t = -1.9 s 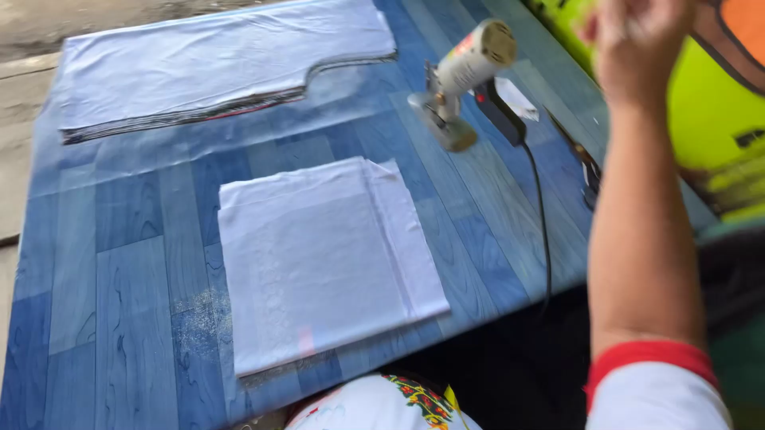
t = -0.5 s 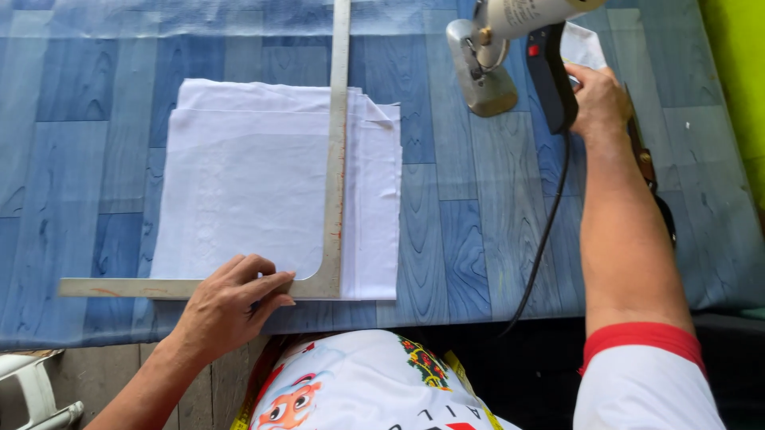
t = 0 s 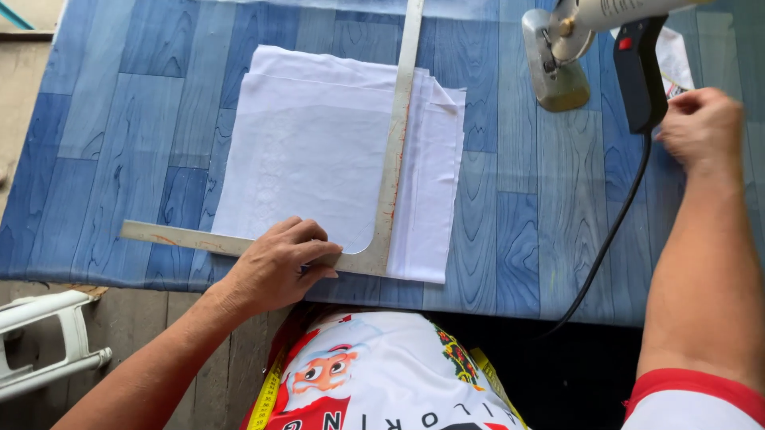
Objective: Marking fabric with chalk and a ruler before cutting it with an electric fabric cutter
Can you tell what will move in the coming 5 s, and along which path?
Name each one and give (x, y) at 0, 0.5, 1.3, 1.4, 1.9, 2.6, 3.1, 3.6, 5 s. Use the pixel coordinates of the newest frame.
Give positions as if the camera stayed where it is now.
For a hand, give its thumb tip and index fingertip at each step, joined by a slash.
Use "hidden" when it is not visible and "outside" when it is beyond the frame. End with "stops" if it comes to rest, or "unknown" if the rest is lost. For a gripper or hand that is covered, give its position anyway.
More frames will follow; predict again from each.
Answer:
yellow tailor's chalk: hidden (501, 318) (384, 302) (382, 301) hidden hidden hidden (397, 292) (398, 140)
left hand: (335, 270)/(336, 257) (324, 273)/(336, 259) (327, 273)/(336, 258) (327, 275)/(336, 257) (371, 254)/(392, 197) (339, 275)/(338, 264) (337, 275)/(349, 261) (343, 270)/(356, 252) (360, 264)/(380, 176)
right hand: (676, 112)/(667, 107) (505, 317)/(498, 303) (379, 303)/(377, 268) (378, 301)/(375, 268) (382, 302)/(376, 269) (382, 302)/(377, 269) (396, 295)/(389, 269) (388, 299)/(398, 288) (401, 142)/(404, 134)

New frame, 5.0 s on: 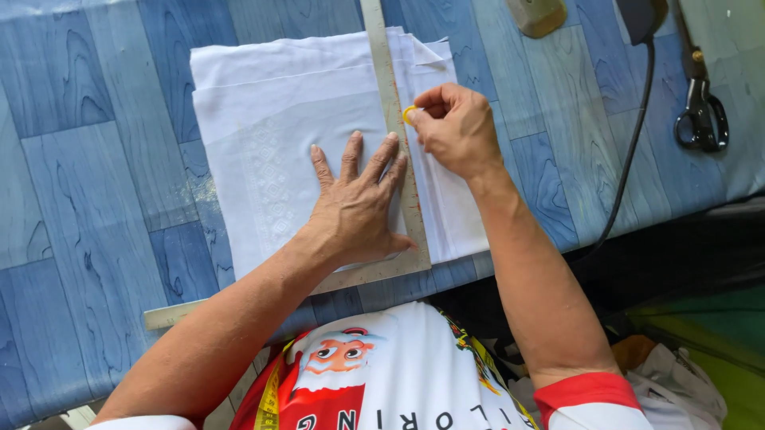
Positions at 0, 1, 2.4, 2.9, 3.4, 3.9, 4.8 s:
metal L-square ruler: (408, 193) (405, 202) (406, 186) (408, 192) (397, 199) (245, 202) (121, 101)
yellow tailor's chalk: (409, 115) (481, 273) (472, 229) (474, 234) (475, 230) (477, 237) (476, 229)
left hand: (412, 256)/(399, 159) (412, 262)/(404, 165) (418, 249)/(412, 158) (390, 282)/(396, 261) (393, 292)/(401, 253) (202, 273)/(233, 228) (181, 196)/(222, 161)
right hand: (414, 116)/(413, 106) (486, 272)/(488, 256) (475, 235)/(476, 220) (474, 241)/(476, 228) (477, 235)/(479, 219) (479, 242)/(482, 236) (478, 233)/(480, 226)

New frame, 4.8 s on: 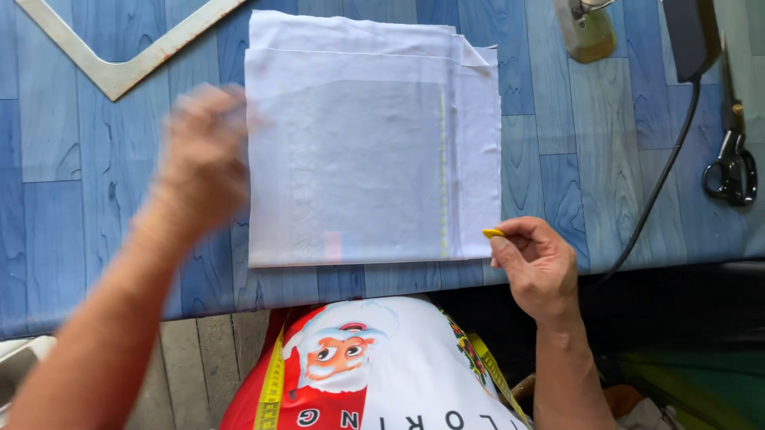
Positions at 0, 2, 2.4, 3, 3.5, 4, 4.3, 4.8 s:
metal L-square ruler: (179, 38) hidden (149, 177) (231, 178) (226, 178) (229, 178) (232, 179) (236, 179)
yellow tailor's chalk: (493, 233) (308, 284) (295, 284) (289, 292) (277, 285) stops
right hand: (494, 238)/(497, 231) (311, 289)/(309, 281) (299, 291)/(297, 283) (297, 297)/(284, 279) (284, 291)/(266, 265) (280, 291)/(247, 250) (287, 293)/(249, 252) (288, 293)/(250, 255)

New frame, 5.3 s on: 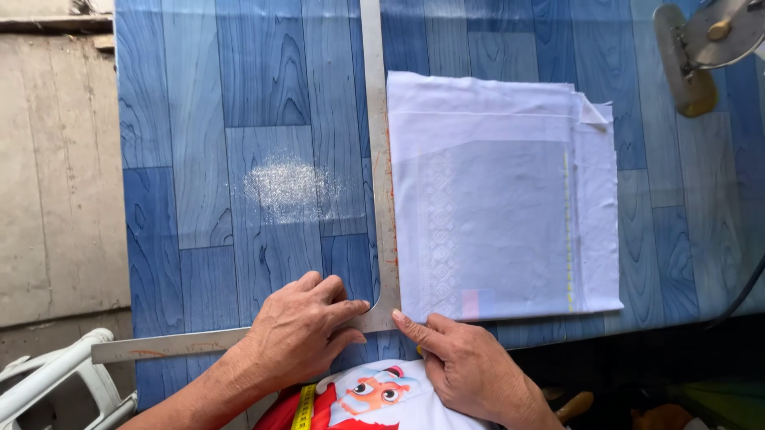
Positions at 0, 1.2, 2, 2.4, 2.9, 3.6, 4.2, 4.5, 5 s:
metal L-square ruler: (387, 245) (387, 242) (388, 234) (386, 235) (388, 234) (389, 231) (388, 233) (387, 233) (368, 236)
yellow tailor's chalk: hidden (423, 345) (411, 157) (498, 127) (442, 179) (399, 171) (521, 183) (627, 193) (570, 296)
left hand: (363, 336)/(366, 307) (384, 264)/(380, 197) (385, 264)/(379, 196) (385, 267)/(376, 198) (388, 263)/(379, 195) (386, 259)/(388, 185) (384, 256)/(386, 190) (387, 259)/(384, 193) (296, 338)/(291, 321)
right hand: (427, 353)/(393, 314) (429, 350)/(405, 315) (416, 163)/(413, 154) (490, 139)/(503, 118) (446, 187)/(450, 172) (410, 165)/(401, 166) (424, 171)/(402, 169) (631, 203)/(616, 188) (577, 301)/(570, 277)

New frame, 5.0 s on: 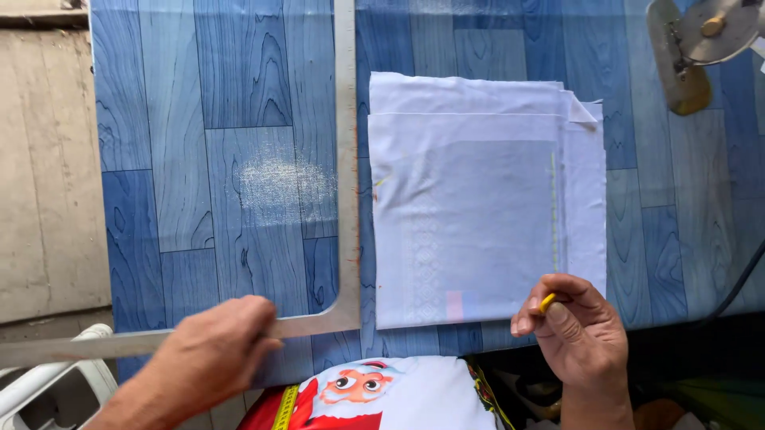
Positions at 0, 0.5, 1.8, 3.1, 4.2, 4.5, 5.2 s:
metal L-square ruler: (349, 239) (462, 32) (461, 172) (461, 204) (367, 89) stops
yellow tailor's chalk: (546, 303) hidden hidden (566, 374) (588, 322) (570, 310) (564, 286)
left hand: (274, 342)/(269, 325) (502, 279)/(443, 265) (338, 205)/(351, 171) (370, 297)/(407, 268) (525, 337)/(553, 324) (533, 342)/(551, 318) (534, 280)/(560, 258)
right hand: (553, 308)/(546, 284) (403, 343)/(386, 329) (562, 325)/(559, 344) (538, 361)/(525, 367) (585, 324)/(591, 318) (569, 312)/(576, 305) (569, 291)/(566, 282)

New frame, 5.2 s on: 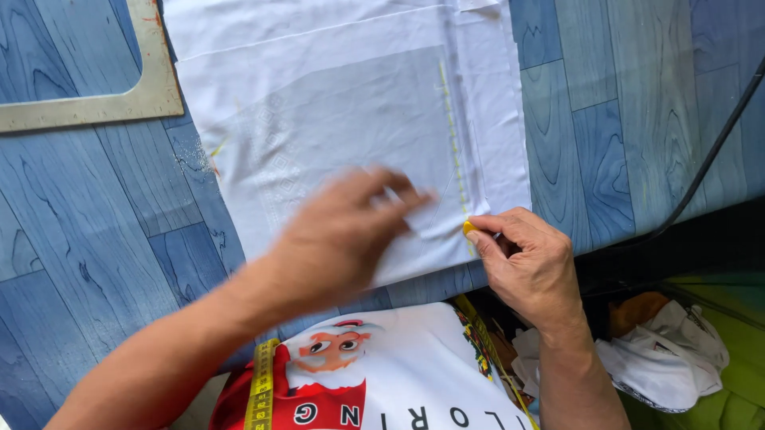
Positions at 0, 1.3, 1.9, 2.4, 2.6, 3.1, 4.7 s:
metal L-square ruler: (151, 38) (151, 38) (151, 38) (151, 38) (147, 13) (158, 19) (276, 57)
yellow tailor's chalk: (469, 227) (425, 173) (500, 156) (563, 142) (594, 162) outside hidden
left hand: (411, 233)/(435, 202) (448, 275)/(455, 253) (445, 277)/(451, 258) (201, 116)/(202, 66) (170, 138)/(149, 72) (174, 165)/(162, 127) (467, 293)/(502, 276)
right hand: (474, 231)/(470, 222) (433, 173)/(427, 171) outside (565, 137)/(559, 138) (597, 165)/(598, 160) outside unknown

